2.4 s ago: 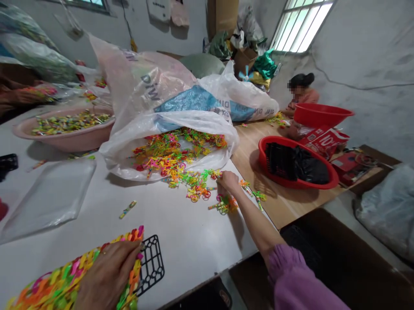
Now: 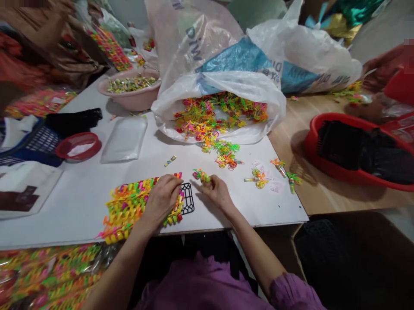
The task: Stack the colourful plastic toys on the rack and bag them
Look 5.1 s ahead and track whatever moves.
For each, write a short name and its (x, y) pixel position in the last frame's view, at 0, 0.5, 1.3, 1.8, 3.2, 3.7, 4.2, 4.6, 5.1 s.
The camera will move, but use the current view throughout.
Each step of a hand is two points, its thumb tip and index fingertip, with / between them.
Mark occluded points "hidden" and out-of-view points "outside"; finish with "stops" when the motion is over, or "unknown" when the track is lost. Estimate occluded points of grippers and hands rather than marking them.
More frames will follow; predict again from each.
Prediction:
green, yellow and pink plastic toy: (202, 177) (199, 174) (197, 183) (185, 179) hidden hidden hidden hidden hidden
yellow and pink plastic toy: hidden hidden hidden hidden (200, 183) (187, 195) (184, 193) hidden hidden
left hand: (181, 185)/(184, 183) (199, 185)/(193, 186) (177, 185)/(179, 180) (187, 189)/(185, 180) (180, 176)/(181, 177) (181, 204)/(184, 195) (187, 204)/(190, 199) (183, 204)/(187, 202) (184, 210)/(190, 203)
right hand: (202, 188)/(206, 186) (201, 185)/(201, 183) (191, 188)/(190, 186) (189, 188)/(186, 189) (193, 192)/(193, 193) (190, 200)/(184, 199) (187, 203)/(185, 202) (186, 203)/(184, 203) (239, 162)/(237, 159)

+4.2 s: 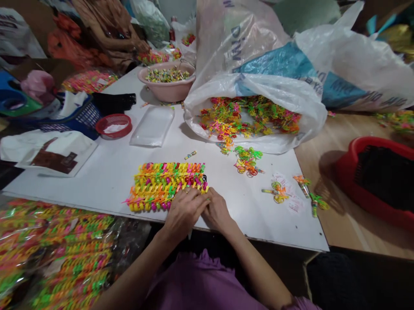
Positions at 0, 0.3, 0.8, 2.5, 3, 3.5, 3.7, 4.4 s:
black rack stacked with colourful toys: (168, 187) (168, 187) (172, 189) (174, 187) (173, 185) (176, 185) (180, 185) (173, 187)
orange and red plastic toy: (246, 168) (246, 168) (246, 168) (217, 174) (209, 170) (207, 172) hidden hidden
left hand: (206, 201)/(209, 197) (203, 200)/(206, 199) (203, 207)/(209, 200) (211, 178)/(214, 177) (217, 179)/(216, 177) (214, 178)/(213, 178) (202, 174)/(203, 171) (193, 175)/(195, 170)
right hand: (204, 200)/(201, 199) (203, 200)/(201, 199) (262, 170)/(259, 167) unknown

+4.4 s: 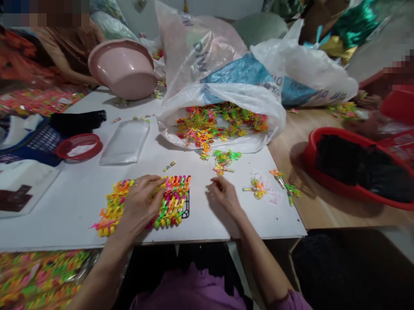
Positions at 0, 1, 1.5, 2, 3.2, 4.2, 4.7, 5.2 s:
yellow and orange plastic toy: (220, 170) (218, 191) (193, 212) (186, 214) hidden hidden hidden hidden
left hand: (167, 188)/(170, 181) (159, 214)/(163, 206) (180, 216)/(184, 211) (187, 221)/(186, 211) (148, 232)/(147, 227) (180, 198)/(184, 195) (177, 199)/(179, 195) (181, 199)/(182, 201)
right hand: (213, 184)/(210, 180) (202, 200)/(203, 196) (192, 216)/(187, 213) (188, 217)/(185, 213) (182, 203)/(179, 197) (187, 200)/(188, 201) (181, 200)/(183, 200) (191, 196)/(190, 190)

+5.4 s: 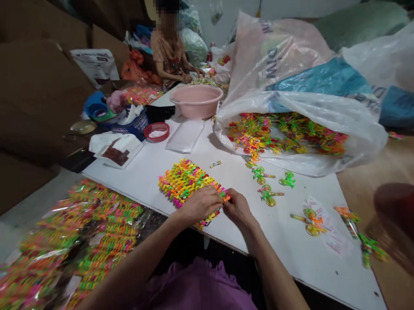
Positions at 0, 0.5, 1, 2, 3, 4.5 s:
black rack stacked with colourful toys: (193, 191) (190, 192) (196, 195) (222, 192) stops
left hand: (223, 203)/(222, 205) (160, 189)/(158, 180) (179, 185)/(178, 179) (207, 190)/(208, 177) (196, 188)/(198, 184) (205, 189)/(208, 188)
right hand: (224, 199)/(222, 198) (228, 183)/(226, 181) (205, 186)/(208, 187) (228, 178)/(232, 178) (238, 185)/(242, 178) (242, 188)/(243, 182)

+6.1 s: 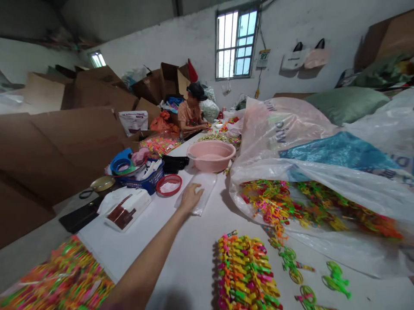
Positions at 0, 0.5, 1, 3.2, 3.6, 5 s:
clear plastic bag: (198, 193) (198, 191) (201, 161) (148, 302) (241, 180) (244, 206)
left hand: (201, 193)/(201, 189) (193, 175)/(190, 174) (206, 140)/(206, 144) outside (202, 208)/(202, 200) (227, 220)/(229, 221)

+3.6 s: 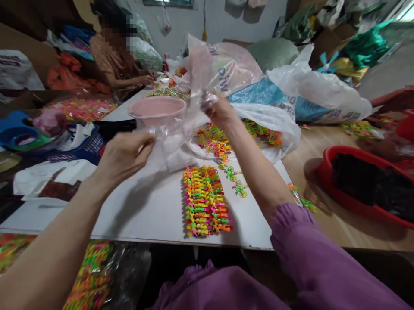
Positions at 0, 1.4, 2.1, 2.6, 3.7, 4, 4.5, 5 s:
black rack stacked with colourful toys: (206, 201) (206, 201) (206, 201) (206, 201) (206, 201) (206, 201) (206, 216) (206, 231)
clear plastic bag: (184, 116) (197, 146) (195, 143) (194, 139) (187, 73) (198, 153) (200, 175) (200, 181)
left hand: (151, 143)/(152, 140) (184, 159)/(187, 161) (191, 145)/(190, 153) (196, 151)/(191, 160) (166, 98)/(167, 92) (186, 159)/(186, 167) (184, 194)/(184, 193) (195, 199)/(196, 199)
right hand: (206, 102)/(197, 114) (212, 161)/(216, 146) (200, 147)/(203, 135) (203, 149)/(205, 133) (221, 78)/(218, 71) (211, 155)/(213, 162) (226, 188)/(221, 183) unknown

